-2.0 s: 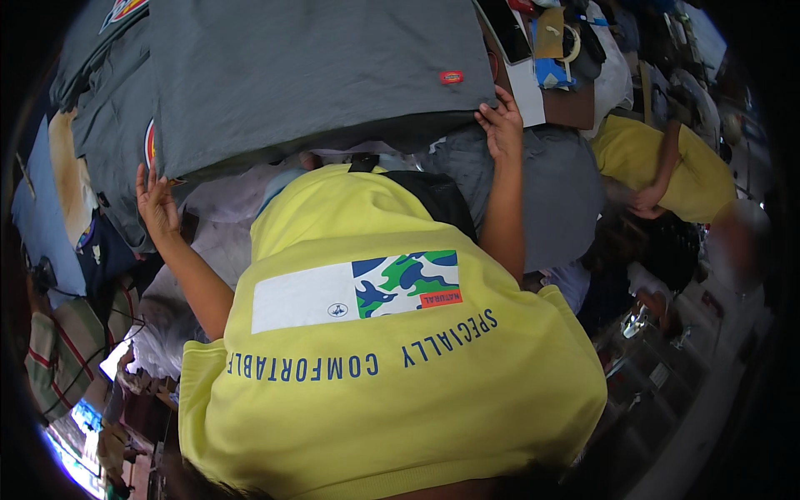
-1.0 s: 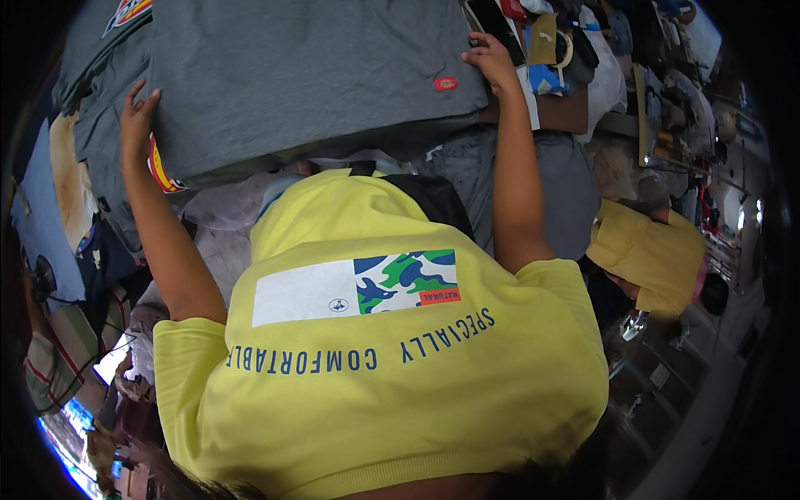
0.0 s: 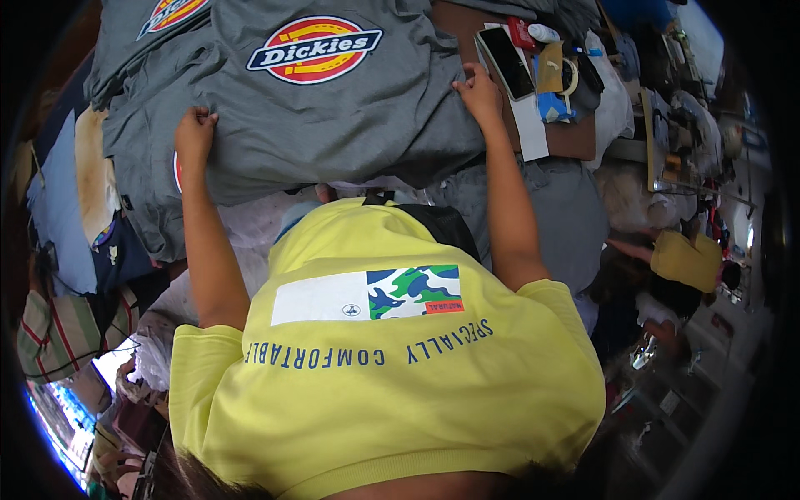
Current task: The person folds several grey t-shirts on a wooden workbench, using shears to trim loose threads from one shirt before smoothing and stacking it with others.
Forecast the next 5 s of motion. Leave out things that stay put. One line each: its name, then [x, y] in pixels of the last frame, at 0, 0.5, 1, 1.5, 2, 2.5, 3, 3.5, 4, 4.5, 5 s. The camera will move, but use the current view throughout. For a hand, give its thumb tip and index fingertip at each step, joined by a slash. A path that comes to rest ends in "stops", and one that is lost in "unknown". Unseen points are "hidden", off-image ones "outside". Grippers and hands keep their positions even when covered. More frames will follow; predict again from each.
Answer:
grey Dickies tank top: [328, 87] [321, 138] [320, 128] [362, 152] [355, 157] [354, 188] [348, 129] [355, 133] [336, 128] [327, 124] [327, 123]
left hand: [211, 116]/[199, 117] [186, 179]/[183, 177] [244, 42]/[238, 41] [184, 145]/[229, 129] [168, 167]/[176, 156] [135, 219]/[134, 188] [344, 46]/[336, 38] [393, 66]/[391, 64] [431, 87]/[430, 71] [412, 67]/[417, 76] [410, 67]/[419, 78]
right hand: [458, 82]/[468, 71] [492, 142]/[495, 132] [411, 16]/[394, 19] [569, 147]/[557, 108] [528, 130]/[515, 115] [573, 142]/[548, 125] [439, 58]/[424, 63] [450, 80]/[429, 82] [452, 74]/[432, 75] [439, 74]/[426, 84] [483, 101]/[495, 88]

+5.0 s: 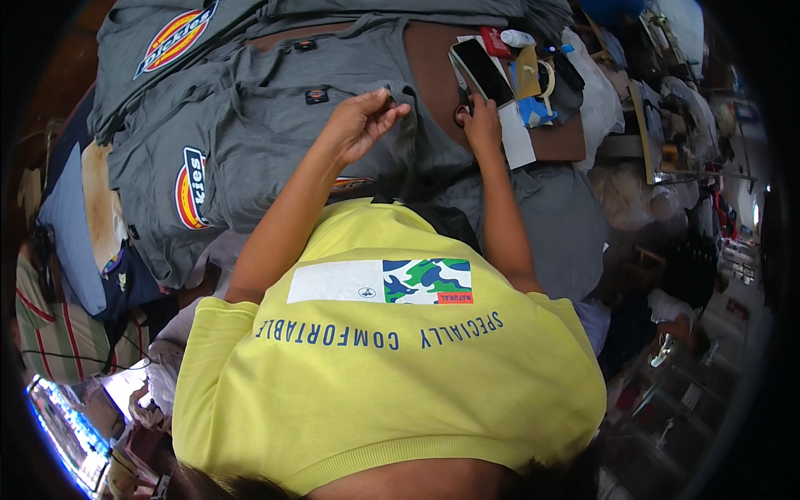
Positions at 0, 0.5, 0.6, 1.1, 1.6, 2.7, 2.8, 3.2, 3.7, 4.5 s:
grey Dickies tank top: [312, 150] [314, 152] [315, 152] [318, 149] [320, 149] [312, 157] [310, 157] [324, 160] [328, 157] [338, 147]
scissors with black and red handles: [464, 100] [457, 140] [438, 158] [431, 152] [430, 142] [461, 89] [459, 87] [464, 98] stops
left hand: [380, 89]/[389, 98] [389, 86]/[398, 94] [391, 87]/[399, 94] [400, 89]/[407, 95] [403, 93]/[413, 95] [414, 121]/[418, 127] [402, 143]/[403, 149] [242, 184]/[235, 184] [227, 107]/[213, 109] [240, 108]/[244, 103]
right hand: [463, 114]/[473, 100] [455, 168]/[452, 136] [442, 188]/[438, 158] [434, 179]/[427, 157] [427, 173]/[422, 149] [469, 103]/[474, 94] [457, 102]/[467, 103] [425, 103]/[432, 106] [451, 90]/[448, 87] [377, 40]/[389, 29]

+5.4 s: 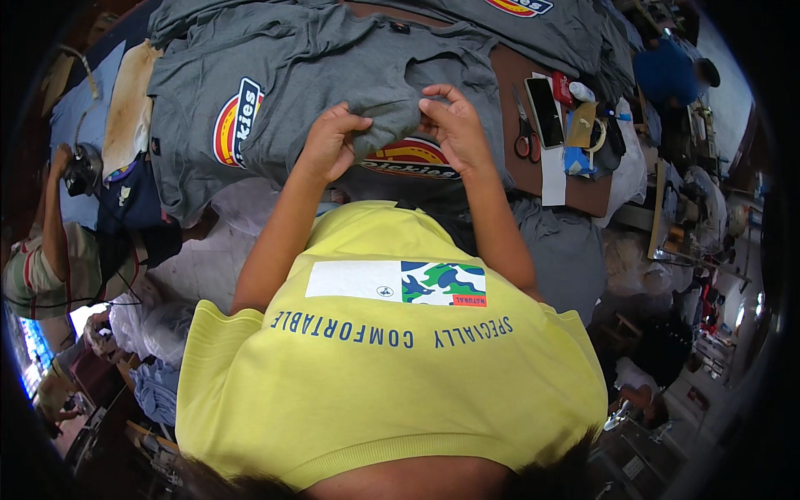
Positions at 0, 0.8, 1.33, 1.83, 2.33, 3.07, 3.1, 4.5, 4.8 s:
grey Dickies tank top: [400, 140] [412, 135] [406, 164] [409, 131] [394, 127] [396, 130] [396, 130] [391, 131] [404, 132]
left hand: [367, 117]/[375, 107] [306, 116]/[317, 111] [198, 164]/[220, 137] [225, 8]/outside [300, 3]/[309, 6] [263, 135]/[260, 131] [263, 140]/[260, 135] [286, 100]/[282, 87] [459, 44]/[453, 43]
right hand: [424, 103]/[424, 92] [505, 77]/[496, 76] [619, 183]/[583, 162] [606, 73]/[570, 58] [517, 34]/[499, 44] [517, 150]/[510, 154] [511, 158]/[507, 159] [477, 210]/[477, 192] [493, 209]/[500, 201]

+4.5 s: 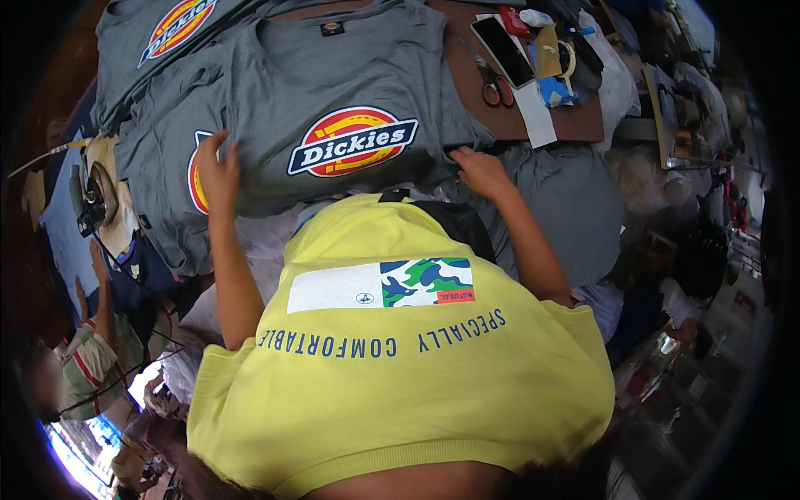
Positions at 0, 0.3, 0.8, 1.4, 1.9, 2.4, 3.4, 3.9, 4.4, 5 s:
grey Dickies tank top: [350, 127] [360, 125] [366, 124] [351, 128] [351, 123] [353, 123] [350, 124] [351, 122] [365, 124] [368, 118]
left hand: [235, 141]/[227, 131] [378, 20]/[375, 20] outside [278, 17]/[270, 10] [251, 28]/[235, 35] [257, 29]/[240, 39] [263, 164]/[266, 156] [244, 26]/[231, 14] outside [282, 19]/[311, 12]
right hand: [461, 175]/[456, 158] [475, 171]/[480, 160] [494, 157]/[495, 163] [478, 64]/[482, 57] [396, 1]/outside [397, 3]/outside [447, 104]/[442, 97] [457, 41]/[467, 27] [482, 149]/[494, 138] [471, 169]/[478, 162]

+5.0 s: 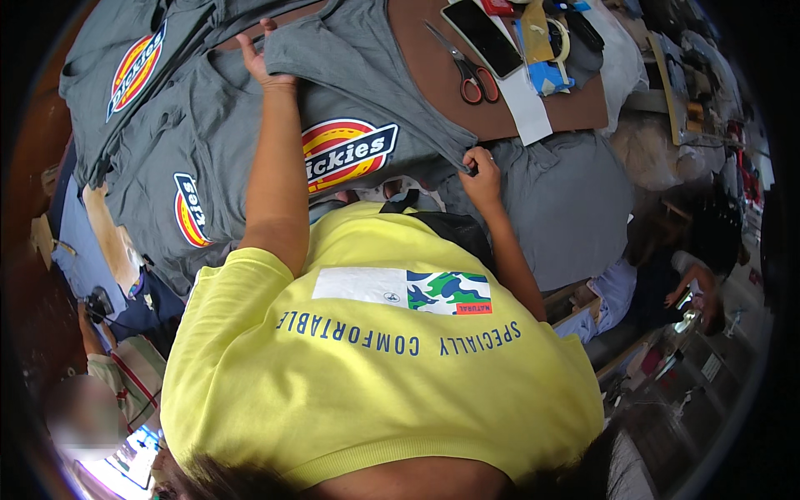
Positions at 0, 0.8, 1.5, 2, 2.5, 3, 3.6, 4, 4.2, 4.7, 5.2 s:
grey Dickies tank top: [344, 131] [326, 135] [322, 140] [317, 143] [326, 144] [314, 153] [340, 129] [325, 126] [328, 128] [338, 125] [310, 138]
left hand: [237, 38]/[264, 25] [297, 55]/[283, 33] [260, 224]/[252, 223] [311, 239]/[310, 215] [322, 241]/[317, 240] [248, 236]/[244, 238] [360, 135]/[356, 102] [411, 133]/[407, 90] unknown
right hand: [463, 169]/[470, 162] [492, 125]/[503, 115] [214, 39]/[218, 47] outside outside [285, 11]/[276, 6] outside outside outside outside outside

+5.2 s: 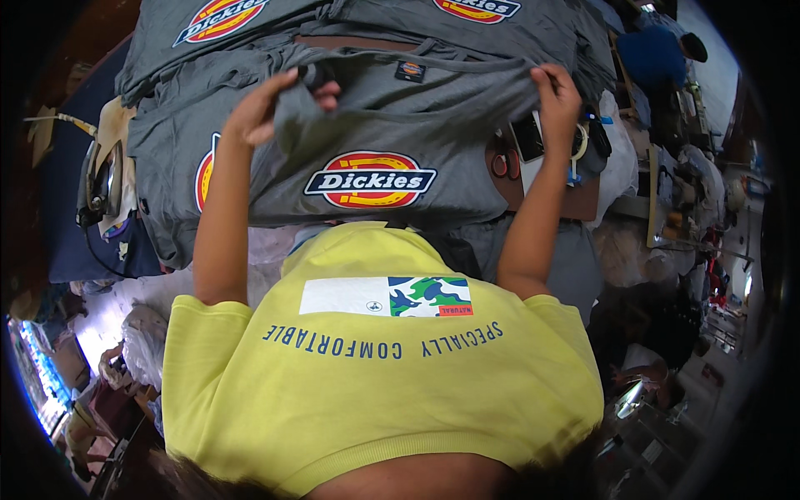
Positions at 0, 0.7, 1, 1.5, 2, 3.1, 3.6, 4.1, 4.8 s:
grey Dickies tank top: [375, 156] [366, 170] [367, 163] [363, 157] [360, 157] [367, 165] [370, 165] [368, 175] [362, 182]
left hand: [290, 73]/[318, 72] [250, 64]/[246, 35] [269, 67]/[255, 52] [441, 187]/[453, 149] [440, 179]/[449, 143] [240, 134]/[226, 130] [262, 220]/[252, 215] [240, 235]/[242, 217] [218, 219]/[211, 210]
right hand: [529, 69]/[532, 70] [486, 44]/[488, 42] [449, 55]/[456, 53] [447, 43]/[455, 44] [440, 41]/[452, 43] [489, 137]/[496, 130] [484, 212]/[498, 205] [498, 220]/[501, 210] [497, 231]/[505, 222]

